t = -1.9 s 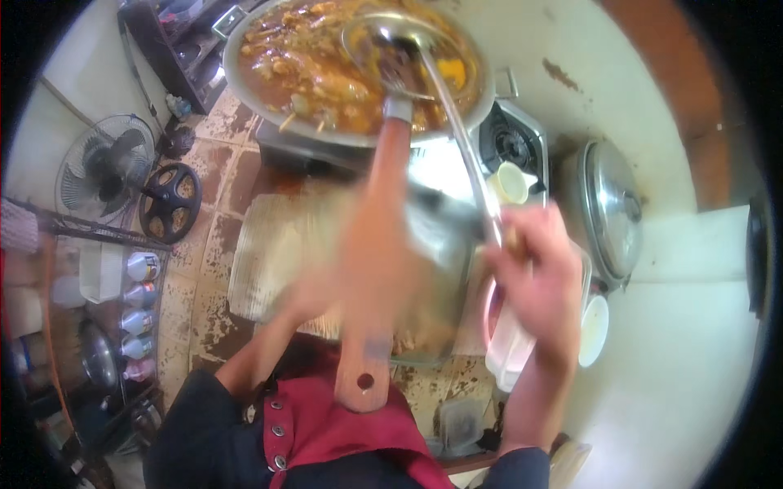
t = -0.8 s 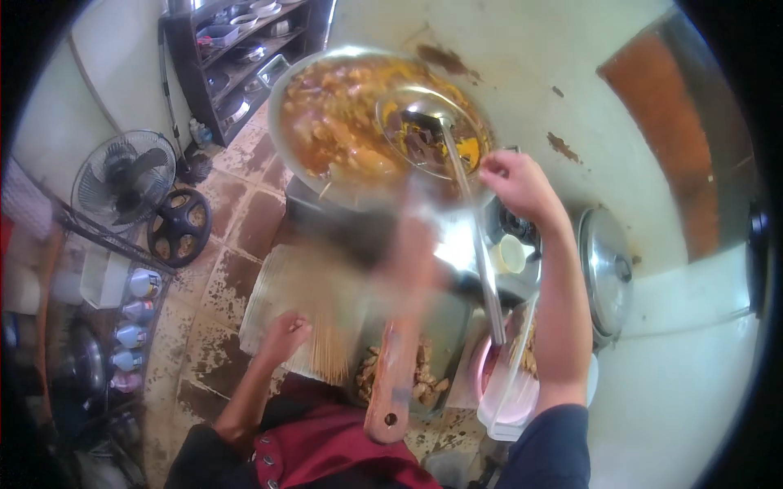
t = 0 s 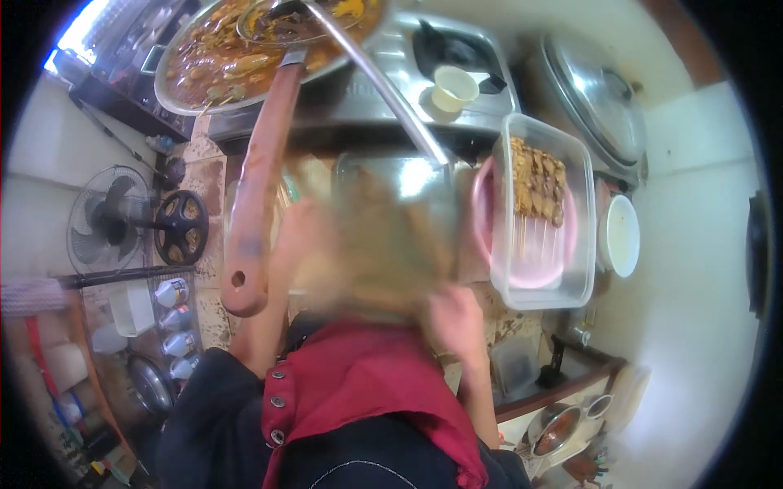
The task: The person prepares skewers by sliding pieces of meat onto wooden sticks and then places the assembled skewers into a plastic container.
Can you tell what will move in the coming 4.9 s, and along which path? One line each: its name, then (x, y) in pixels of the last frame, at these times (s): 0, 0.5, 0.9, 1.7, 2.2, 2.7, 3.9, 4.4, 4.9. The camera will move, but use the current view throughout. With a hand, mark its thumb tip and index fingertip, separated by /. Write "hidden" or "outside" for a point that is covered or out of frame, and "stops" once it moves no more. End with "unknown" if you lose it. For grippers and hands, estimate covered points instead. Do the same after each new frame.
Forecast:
left hand: (327, 217)/(327, 210) (368, 199)/(366, 189) (362, 244)/(364, 229) (317, 279)/(312, 286) (322, 281)/(319, 289) (315, 277)/(313, 276) (535, 224)/(525, 222) (532, 216)/(523, 215) (542, 224)/(533, 224)
right hand: (442, 299)/(445, 288) (431, 298)/(434, 287) (438, 305)/(442, 299) (416, 315)/(419, 309) (560, 244)/(559, 243) (554, 242)/(552, 236) (551, 224)/(544, 226) stops

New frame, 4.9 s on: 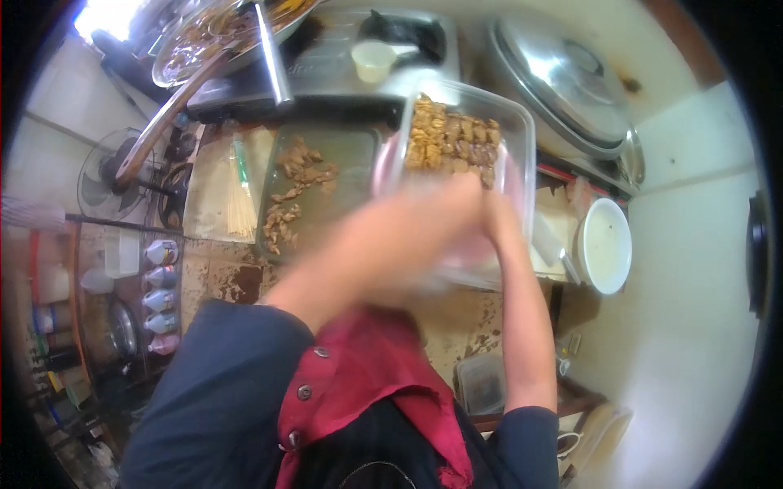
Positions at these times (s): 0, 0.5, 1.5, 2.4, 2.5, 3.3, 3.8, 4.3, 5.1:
wooden skewer: hidden hidden hidden (338, 215) (339, 215) (330, 217) (303, 213) (290, 219) (289, 219)
left hand: (470, 198)/(462, 198) (247, 229)/(240, 237) (264, 297)/(266, 303) (331, 253)/(326, 229) (331, 252)/(326, 228) (248, 185)/(258, 184) (261, 174)/(276, 175) (264, 169)/(278, 171) (262, 168)/(279, 170)
right hand: (485, 203)/(483, 206) (291, 214)/(299, 200) (286, 288)/(297, 285) (346, 271)/(351, 263) (349, 270)/(353, 263) (346, 270)/(344, 267) (328, 261)/(324, 260) (317, 268)/(315, 267) (312, 259)/(310, 259)

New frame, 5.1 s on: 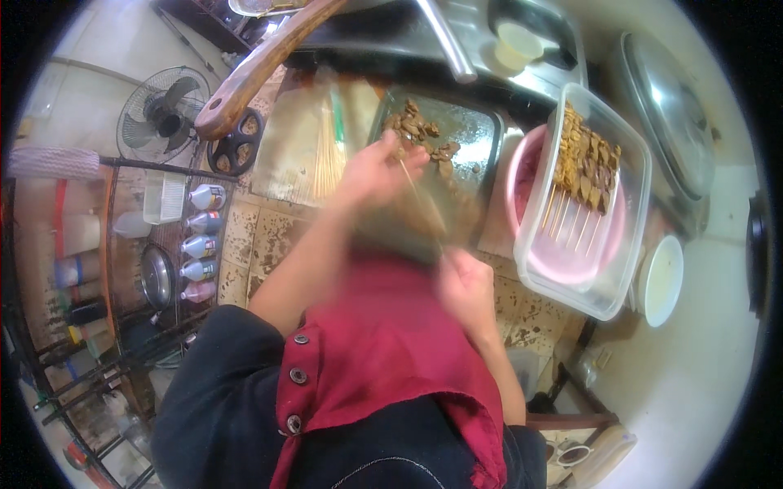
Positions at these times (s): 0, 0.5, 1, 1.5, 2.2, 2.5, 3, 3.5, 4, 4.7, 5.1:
wooden skewer: (422, 205) (418, 209) (405, 215) (395, 194) (482, 187) (484, 190) (465, 195) stops
brown meat piece: (398, 152) (391, 151) (377, 161) (385, 171) hidden hidden hidden hidden hidden hidden hidden
brown meat piece: hidden hidden hidden hidden hidden hidden hidden (384, 132) (389, 126) (398, 141) (396, 144)
left hand: (388, 136)/(407, 142) (381, 134)/(398, 137) (364, 139)/(382, 140) (374, 150)/(389, 153) (398, 115)/(397, 107) (417, 133)/(414, 114) (390, 130)/(399, 109) (387, 129)/(386, 117) (390, 127)/(387, 114) (401, 150)/(397, 134) (397, 139)/(397, 132)
right hand: (445, 257)/(439, 255) (440, 260)/(434, 257) (425, 255)/(420, 249) (407, 220)/(406, 224) (475, 224)/(466, 223) (476, 231)/(470, 227) (469, 240)/(463, 237) (466, 247)/(459, 245) (464, 245)/(457, 243) (467, 254)/(462, 250) (467, 254)/(461, 250)

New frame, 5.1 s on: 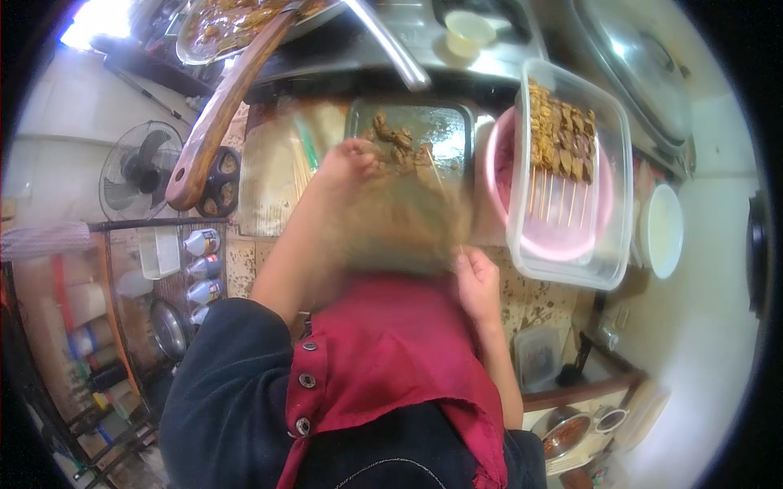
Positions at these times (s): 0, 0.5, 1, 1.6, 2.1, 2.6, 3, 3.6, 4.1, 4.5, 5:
wooden skewer: (445, 200) (448, 200) (426, 197) (423, 205) (426, 201) (425, 204) (426, 195) (448, 202) (452, 201) (417, 213) (417, 213)
brown meat piece: (371, 159) (380, 147) (393, 145) (391, 150) (396, 153) (401, 158) (419, 183) hidden hidden hidden hidden
left hand: (370, 154)/(369, 147) (368, 145)/(368, 142) (394, 147)/(404, 140) (385, 138)/(394, 141) (390, 135)/(403, 140) (396, 139)/(407, 146) (411, 156)/(424, 165) (420, 204)/(421, 186) (398, 222)/(394, 210) (364, 161)/(375, 152) (367, 147)/(382, 146)
right hand: (461, 254)/(454, 251) (464, 251)/(456, 251) (457, 258)/(451, 254) (455, 262)/(449, 258) (451, 252)/(446, 249) (451, 257)/(446, 254) (443, 242)/(437, 236) (469, 234)/(459, 232) (469, 252)/(459, 252) (450, 264)/(443, 265) (451, 264)/(445, 263)

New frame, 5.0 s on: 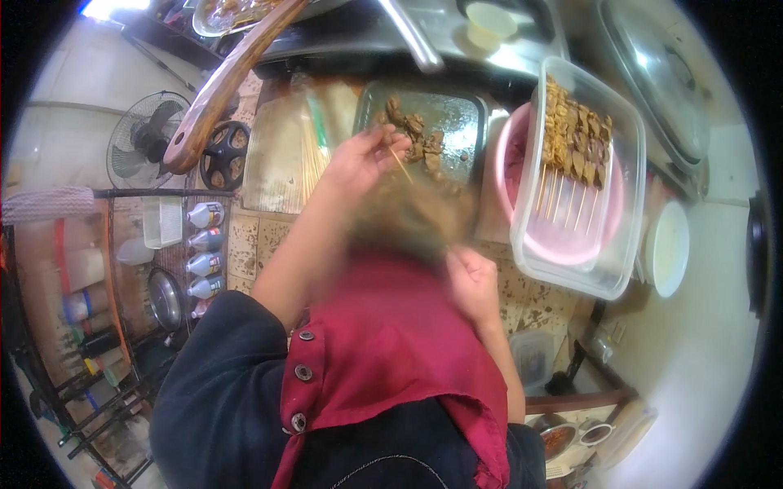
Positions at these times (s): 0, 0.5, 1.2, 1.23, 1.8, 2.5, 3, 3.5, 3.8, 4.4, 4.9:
wooden skewer: (421, 199) (423, 199) (427, 200) (428, 200) (434, 188) (459, 200) (483, 196) (438, 203) (421, 199) (412, 203) (437, 201)
brown meat piece: (383, 142) (392, 145) (407, 151) (408, 152) (417, 147) (455, 190) (484, 160) (428, 170) (404, 169) (404, 194) hidden
brown meat piece: hidden hidden hidden hidden hidden hidden hidden (411, 139) (388, 141) (384, 166) (418, 162)
left hand: (375, 129)/(391, 129) (388, 136)/(400, 136) (400, 133)/(417, 137) (402, 134)/(418, 138) (420, 140)/(435, 146) (367, 177)/(368, 164) (463, 157)/(464, 151) (406, 134)/(415, 134) (377, 133)/(390, 134) (363, 148)/(381, 149) (366, 198)/(357, 189)
right hand: (451, 254)/(444, 252) (451, 249)/(444, 247) (444, 245)/(436, 244) (443, 245)/(436, 243) (449, 241)/(441, 241) (465, 242)/(455, 242) (482, 248)/(471, 242) (459, 258)/(450, 256) (444, 256)/(435, 255) (437, 251)/(430, 251) (453, 250)/(442, 251)

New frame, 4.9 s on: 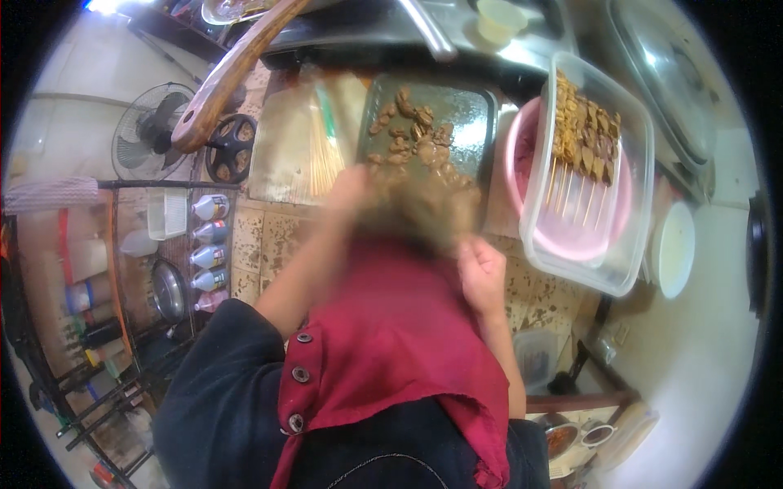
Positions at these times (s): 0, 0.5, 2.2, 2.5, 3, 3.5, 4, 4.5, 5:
wooden skewer: (447, 193) (413, 205) (481, 170) (493, 174) (494, 171) (493, 170) (495, 169) (492, 165) (545, 159)
brown meat piece: (428, 153) (393, 180) (478, 124) (491, 126) (492, 126) (488, 125) (496, 125) (493, 121) (551, 112)
brown meat piece: hidden (373, 159) (478, 98) (492, 99) (491, 99) (488, 98) (499, 96) (495, 93) (549, 75)
left hand: (375, 190)/(366, 180) (362, 148)/(371, 144) (454, 182)/(455, 162) (479, 211)/(482, 189) (477, 212)/(482, 192) (486, 203)/(479, 198) (470, 198)/(466, 189) (472, 194)/(466, 188) (444, 184)/(442, 187)
right hand: (462, 242)/(452, 244) (446, 256)/(438, 257) (465, 239)/(458, 232) (475, 238)/(472, 229) (476, 233)/(476, 224) (476, 232)/(480, 223) (475, 236)/(478, 229) (475, 233)/(477, 224) (524, 246)/(523, 237)

